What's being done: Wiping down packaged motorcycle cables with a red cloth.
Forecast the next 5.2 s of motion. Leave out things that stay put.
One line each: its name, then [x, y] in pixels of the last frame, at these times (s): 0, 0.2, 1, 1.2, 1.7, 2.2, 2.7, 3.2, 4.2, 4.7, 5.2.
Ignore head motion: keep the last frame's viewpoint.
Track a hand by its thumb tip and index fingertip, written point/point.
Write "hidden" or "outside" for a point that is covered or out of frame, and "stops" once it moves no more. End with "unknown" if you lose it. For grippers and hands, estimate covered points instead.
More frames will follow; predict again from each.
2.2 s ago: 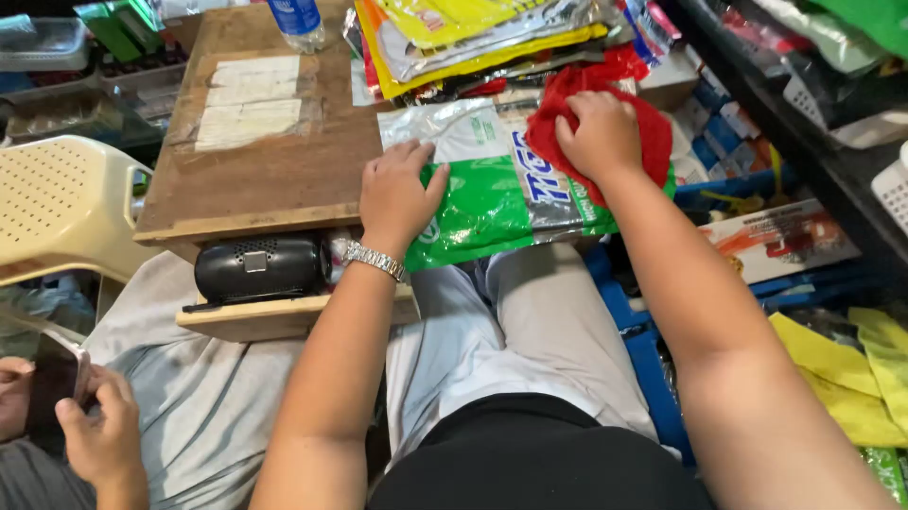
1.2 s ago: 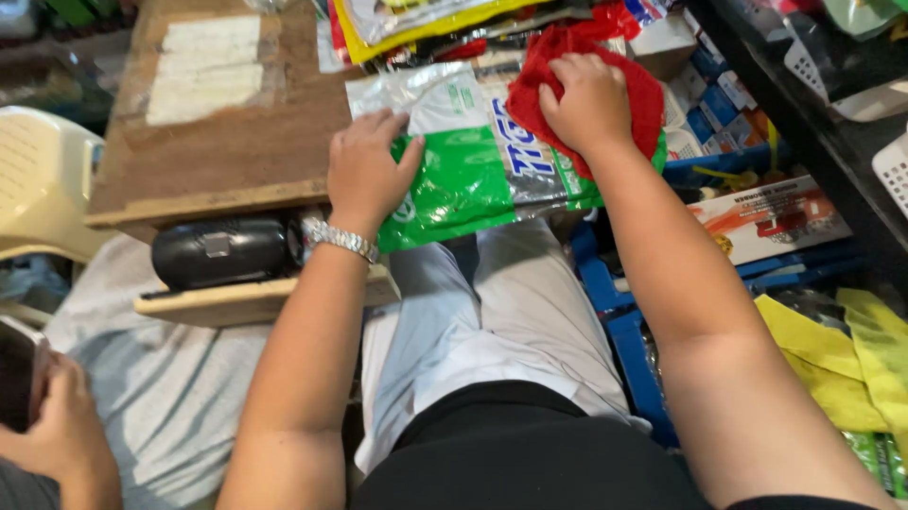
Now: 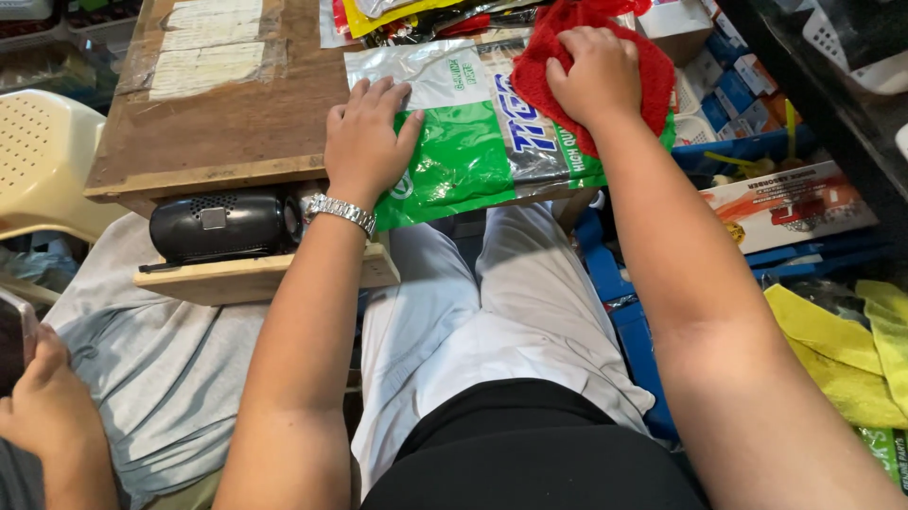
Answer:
red cloth: [593, 71] [578, 74] [596, 70] [632, 100] [481, 109] [590, 63] [458, 101] [539, 123] [478, 139] [581, 104] [591, 95]
green and silver cable package: [506, 126] [505, 125] [506, 122] [507, 125] [514, 129] [508, 121] [511, 124] [503, 120] [511, 120] [514, 108] [509, 120]
left hand: [418, 113]/[403, 86] [416, 108]/[404, 85] [424, 101]/[401, 89] [426, 108]/[401, 93] [406, 91]/[397, 75] [414, 96]/[401, 86] [396, 83]/[379, 55] [410, 99]/[394, 77] [394, 85]/[380, 69] [411, 101]/[394, 78] [410, 104]/[394, 85]
right hand: [555, 59]/[564, 35] [532, 65]/[562, 32] [565, 49]/[602, 20] [621, 75]/[629, 76] [427, 111]/[449, 101] [542, 50]/[561, 13] [399, 120]/[404, 79] [494, 159]/[474, 121] [438, 190]/[406, 148] [531, 110]/[537, 77] [538, 93]/[562, 52]

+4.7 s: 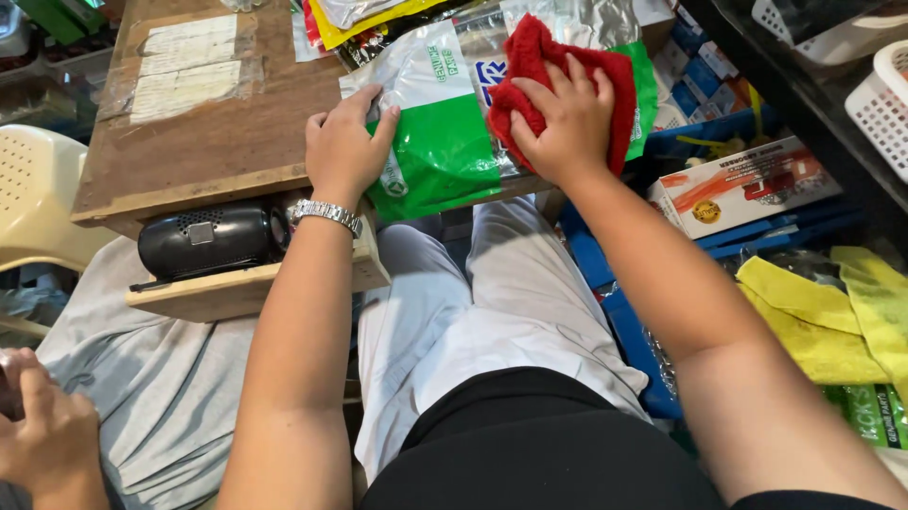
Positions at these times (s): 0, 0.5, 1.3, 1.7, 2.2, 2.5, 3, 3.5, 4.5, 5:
red cloth: [562, 102] [571, 92] [425, 107] [423, 97] [425, 107] [421, 102] [423, 101] [424, 110] [419, 111] [432, 98]
green and silver cable package: [497, 111] [492, 123] stops
left hand: [393, 110]/[375, 89] [393, 114]/[376, 96] [363, 84]/[322, 51] [369, 88]/[329, 54] [371, 89]/[336, 53] [371, 89]/[335, 55] [373, 88]/[340, 56] [375, 88]/[332, 52] [375, 94]/[338, 57] [376, 96]/[343, 62]
right hand: [513, 111]/[517, 78] [519, 95]/[540, 53] [373, 135]/[371, 94] [376, 118]/[376, 82] [373, 134]/[372, 112] [374, 123]/[375, 90] [376, 132]/[371, 94] [378, 133]/[378, 108] [371, 125]/[374, 121] [378, 97]/[400, 80]

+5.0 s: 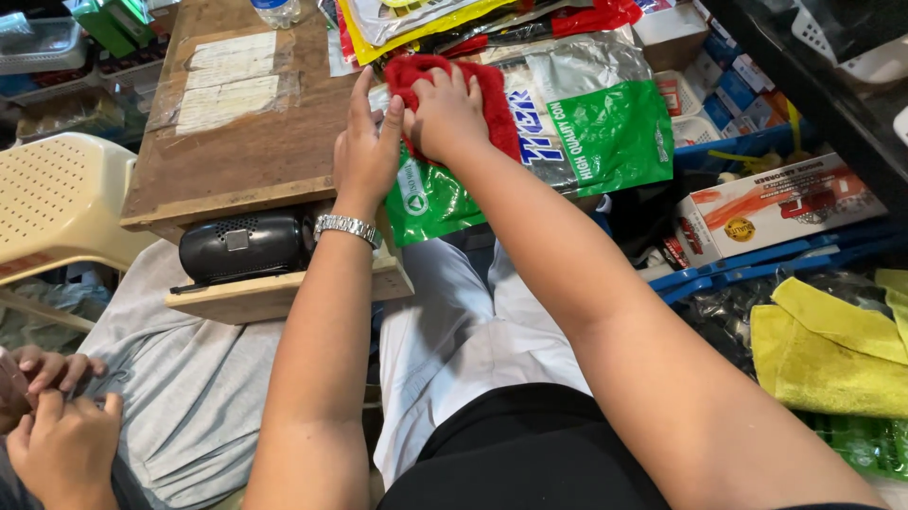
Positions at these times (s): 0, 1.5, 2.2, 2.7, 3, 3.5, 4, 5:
red cloth: [454, 105] [461, 131] [445, 110] [445, 122] [445, 117] [447, 121] [445, 113] [462, 122]
left hand: [398, 105]/[367, 72] [393, 96]/[374, 79] [395, 99]/[381, 82] [393, 99]/[378, 84] [396, 100]/[379, 83] [395, 98]/[377, 80] [402, 102]/[382, 78] [412, 108]/[393, 85]
right hand: [400, 105]/[422, 88] [422, 158]/[421, 157] [399, 141]/[389, 96] [395, 142]/[403, 140] [390, 131]/[391, 110] [391, 144]/[388, 119] [397, 131]/[389, 102] [409, 141]/[414, 113]

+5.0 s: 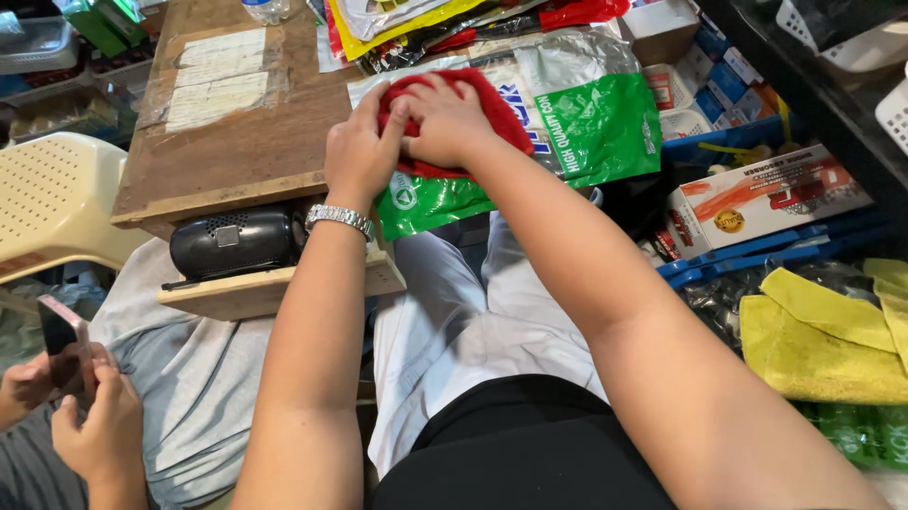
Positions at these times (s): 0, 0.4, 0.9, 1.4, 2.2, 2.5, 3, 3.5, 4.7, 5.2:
red cloth: [454, 122] [575, 67] [473, 129] [501, 161] [592, 83] [548, 68] [463, 95] [566, 70] [577, 69] [473, 117]
left hand: [403, 108]/[383, 85] [422, 129]/[401, 101] [403, 119]/[397, 102] [411, 110]/[402, 98] [413, 120]/[399, 101] [408, 116]/[397, 98] [404, 109]/[381, 90] [408, 119]/[390, 102] [396, 118]/[386, 99] [394, 117]/[389, 99]
right hand: [400, 142]/[406, 113] [511, 68]/[538, 33] [410, 155]/[421, 108] [470, 214]/[439, 184] [558, 78]/[589, 38] [475, 83]/[504, 32] [412, 113]/[416, 76] [499, 75]/[537, 31] [515, 76]/[538, 35] [413, 138]/[415, 92]

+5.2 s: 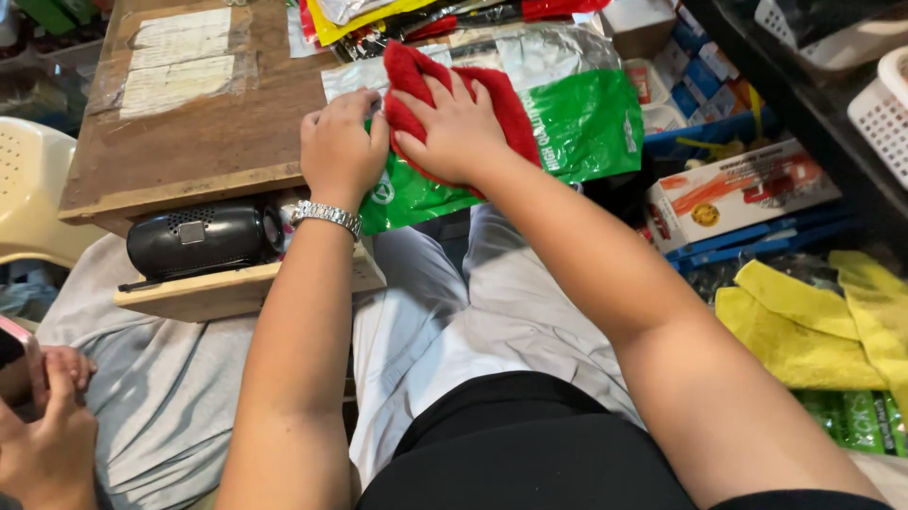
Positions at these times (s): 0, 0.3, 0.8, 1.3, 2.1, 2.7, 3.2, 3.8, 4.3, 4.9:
red cloth: [460, 116] [477, 77] [578, 76] [466, 100] [537, 131] [562, 115] [469, 117] [482, 75] [484, 57] [473, 80]
green and silver cable package: [485, 127] [491, 125] [483, 127] [474, 126] [475, 118] [478, 119] [482, 116] [495, 88] [505, 85] [499, 113]
left hand: [379, 114]/[373, 95] [381, 113]/[377, 93] [381, 113]/[373, 93] [375, 114]/[373, 95] [369, 112]/[369, 96] [371, 112]/[370, 100] [369, 111]/[374, 95] [405, 75]/[410, 61] [389, 87]/[388, 51] [384, 106]/[386, 83]
right hand: [398, 136]/[400, 89] [415, 85]/[431, 40] [522, 40]/[555, 54] [407, 119]/[407, 83] [509, 189]/[477, 126] [545, 174]/[504, 103] [425, 184]/[405, 103] [442, 111]/[425, 54] [420, 70]/[439, 24] [400, 95]/[423, 46]

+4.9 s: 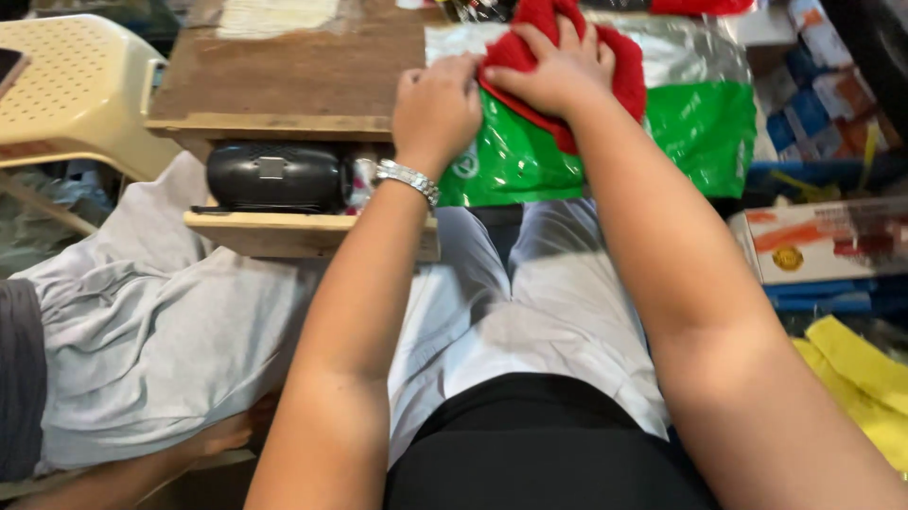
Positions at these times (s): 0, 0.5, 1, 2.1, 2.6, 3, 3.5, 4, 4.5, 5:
red cloth: [565, 71] [626, 54] [626, 137] [653, 170] [623, 112] [604, 75] [584, 36] [544, 128] [673, 71] [674, 56]
green and silver cable package: [589, 111] [594, 121] [577, 114] [700, 42] hidden hidden hidden hidden hidden hidden
yellow cable package: outside outside outside outside outside outside outside outside [569, 60] [602, 90]
left hand: [471, 85]/[478, 60] [478, 97]/[485, 72] [467, 93]/[474, 74] [401, 51]/[409, 25] [420, 49]/[434, 37] [440, 53]/[450, 51] [453, 63]/[457, 62] [421, 55]/[399, 35] [450, 113]/[434, 47] [465, 118]/[480, 80]
right hand: [488, 75]/[519, 27] [571, 25]/[601, 10] [561, 152]/[573, 106] [693, 110]/[669, 138] unknown

